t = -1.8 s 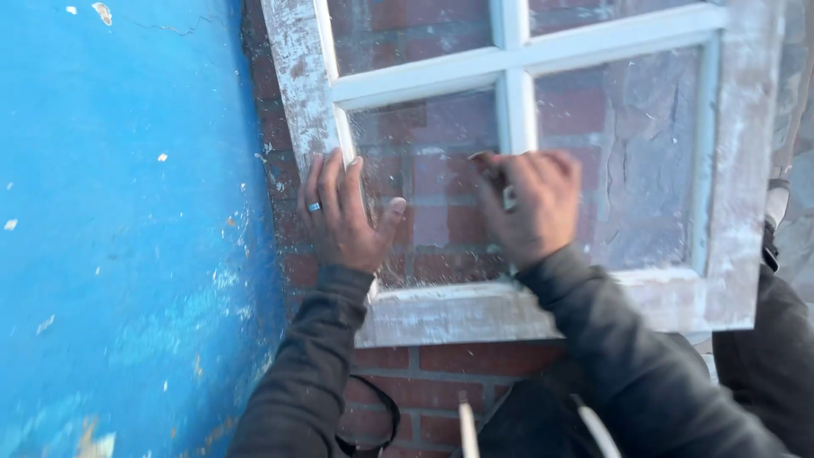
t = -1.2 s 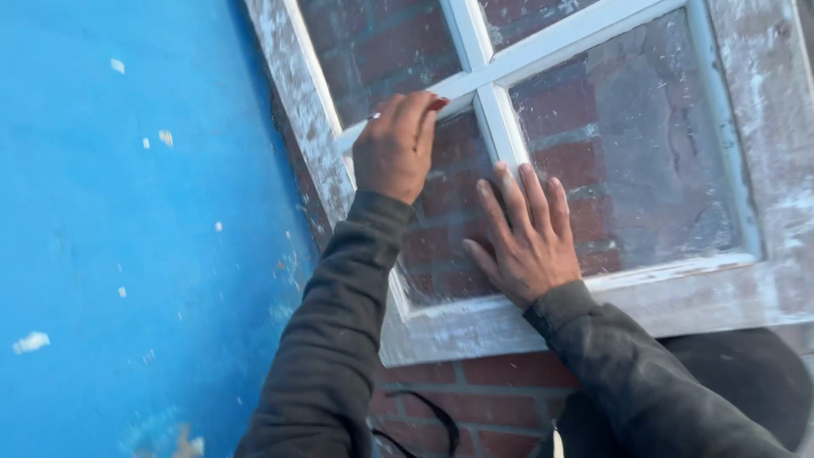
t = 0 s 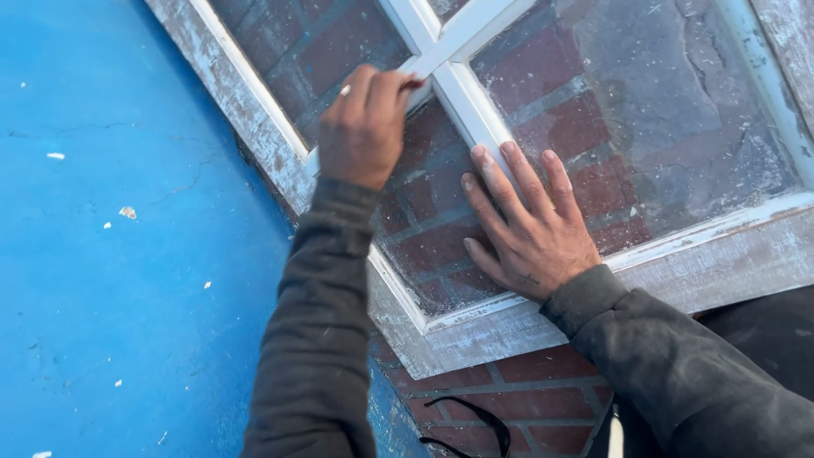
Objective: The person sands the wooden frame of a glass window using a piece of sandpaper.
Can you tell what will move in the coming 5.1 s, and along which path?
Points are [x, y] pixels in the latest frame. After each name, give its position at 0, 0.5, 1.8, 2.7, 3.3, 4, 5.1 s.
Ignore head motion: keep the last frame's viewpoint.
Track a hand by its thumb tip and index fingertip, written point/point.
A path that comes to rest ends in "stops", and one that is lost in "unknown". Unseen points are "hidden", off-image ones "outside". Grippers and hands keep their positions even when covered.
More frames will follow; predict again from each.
folded piece of red sandpaper: [412, 84] [427, 69] [411, 85] [432, 79] [437, 87] [437, 81] [403, 94]
left hand: [409, 90]/[397, 85] [414, 81]/[405, 70] [411, 83]/[406, 72] [410, 89]/[408, 86] [414, 91]/[412, 86] [422, 89]/[415, 76] [413, 106]/[400, 71]

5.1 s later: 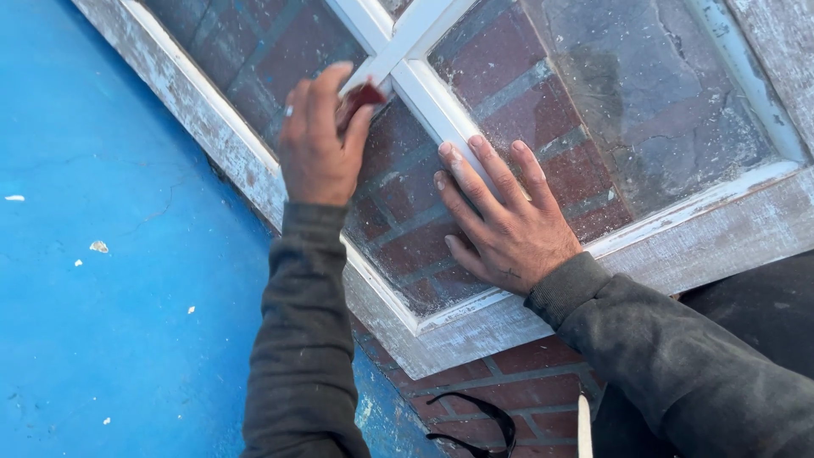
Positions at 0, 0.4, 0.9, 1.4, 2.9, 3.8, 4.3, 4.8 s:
folded piece of red sandpaper: [362, 98] [333, 117] [381, 113] [320, 120] [370, 121] [373, 122] hidden hidden
left hand: [375, 108]/[356, 75] [354, 115]/[332, 109] [392, 126]/[373, 110] [345, 120]/[325, 122] [383, 123]/[383, 97] [387, 120]/[377, 99] [396, 113]/[384, 91] [363, 141]/[355, 124]

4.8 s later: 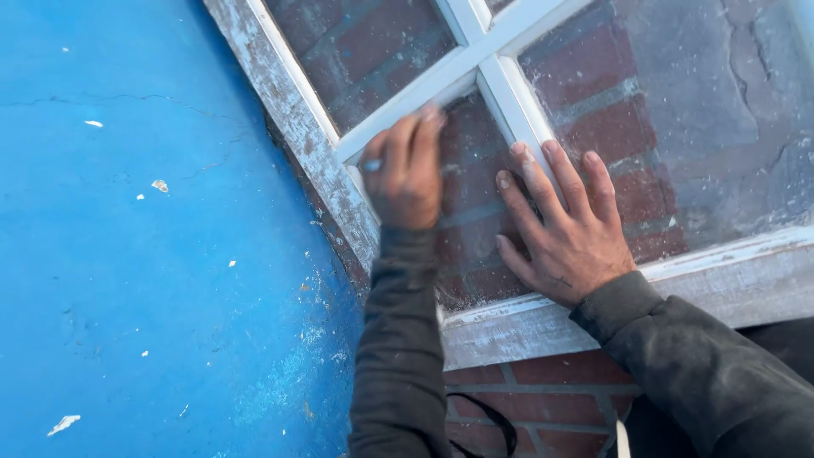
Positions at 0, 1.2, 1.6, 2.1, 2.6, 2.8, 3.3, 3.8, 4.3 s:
folded piece of red sandpaper: hidden hidden hidden hidden hidden hidden [483, 237] [539, 268] [561, 368]
left hand: [433, 130]/[431, 111] [484, 96]/[486, 68] [439, 126]/[435, 104] [486, 99]/[476, 81] [396, 156]/[391, 143] [399, 153]/[396, 143] [486, 244]/[480, 229] [560, 249]/[567, 237] [550, 371]/[548, 359]
right hand: [506, 240]/[507, 177] [506, 244]/[510, 178] [505, 242]/[509, 177] [504, 243]/[510, 176] [506, 240]/[510, 176] [504, 244]/[508, 178] [523, 246]/[528, 186] outside outside

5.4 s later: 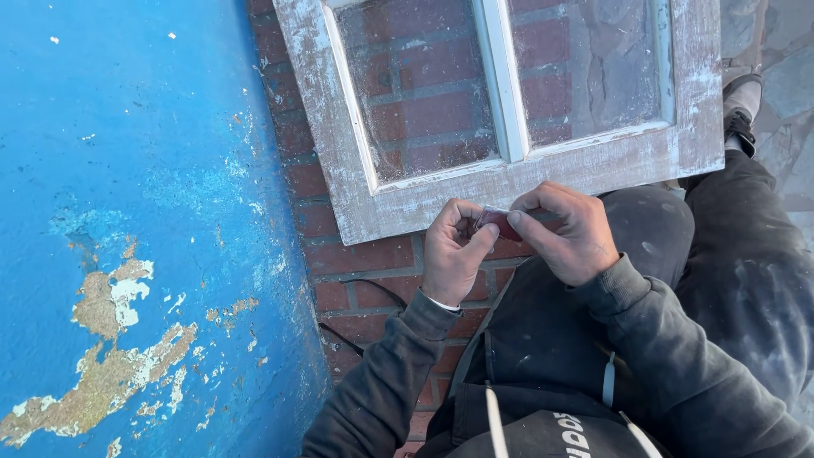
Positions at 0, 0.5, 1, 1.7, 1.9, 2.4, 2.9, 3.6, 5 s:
folded piece of red sandpaper: [499, 224] [502, 226] [453, 178] outside outside outside [364, 23] outside outside
left hand: [492, 226]/[487, 221] [487, 224]/[490, 212] [438, 179]/[435, 169] outside outside outside [364, 30]/[356, 36] [391, 63]/[349, 25] [385, 64]/[345, 20]
right hand: [515, 219]/[518, 215] [520, 217]/[517, 218] [488, 169]/[489, 169] [460, 135]/[487, 79] [458, 136]/[485, 81] [457, 132]/[484, 78] [457, 127]/[482, 71] outside outside

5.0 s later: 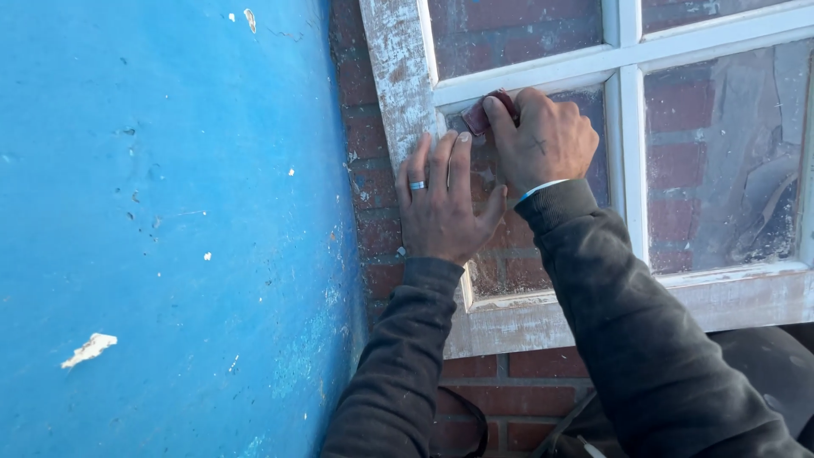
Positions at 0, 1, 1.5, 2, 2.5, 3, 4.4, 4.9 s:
folded piece of red sandpaper: [488, 113] [489, 120] [526, 115] [521, 116] [595, 236] [645, 401] outside outside
left hand: [502, 187]/[463, 138] [488, 119]/[459, 113] [509, 111]/[484, 107] [508, 110]/[481, 120] [589, 233]/[570, 216] [645, 394]/[636, 370] outside outside
right hand: [494, 100]/[512, 115] [586, 200]/[604, 147] [590, 198]/[603, 149] [589, 196]/[601, 147] [598, 199]/[615, 154] outside unknown

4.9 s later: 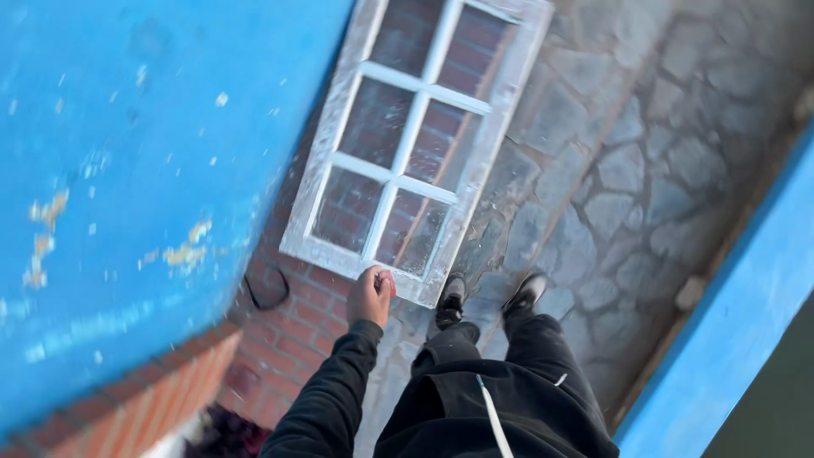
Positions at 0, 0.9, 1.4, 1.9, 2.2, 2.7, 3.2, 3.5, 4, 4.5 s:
folded piece of red sandpaper: [380, 280] [404, 219] [368, 161] [358, 148] [364, 152] [357, 147] [353, 141] [352, 140] [370, 157] [349, 138]
left hand: [384, 277]/[377, 266] [402, 209]/[399, 212] [366, 160]/[364, 161] [359, 147]/[356, 150] [363, 150]/[360, 154] [357, 146]/[356, 151] [353, 143]/[354, 147] [353, 143]/[353, 148] [366, 153]/[361, 157] [355, 141]/[349, 145]

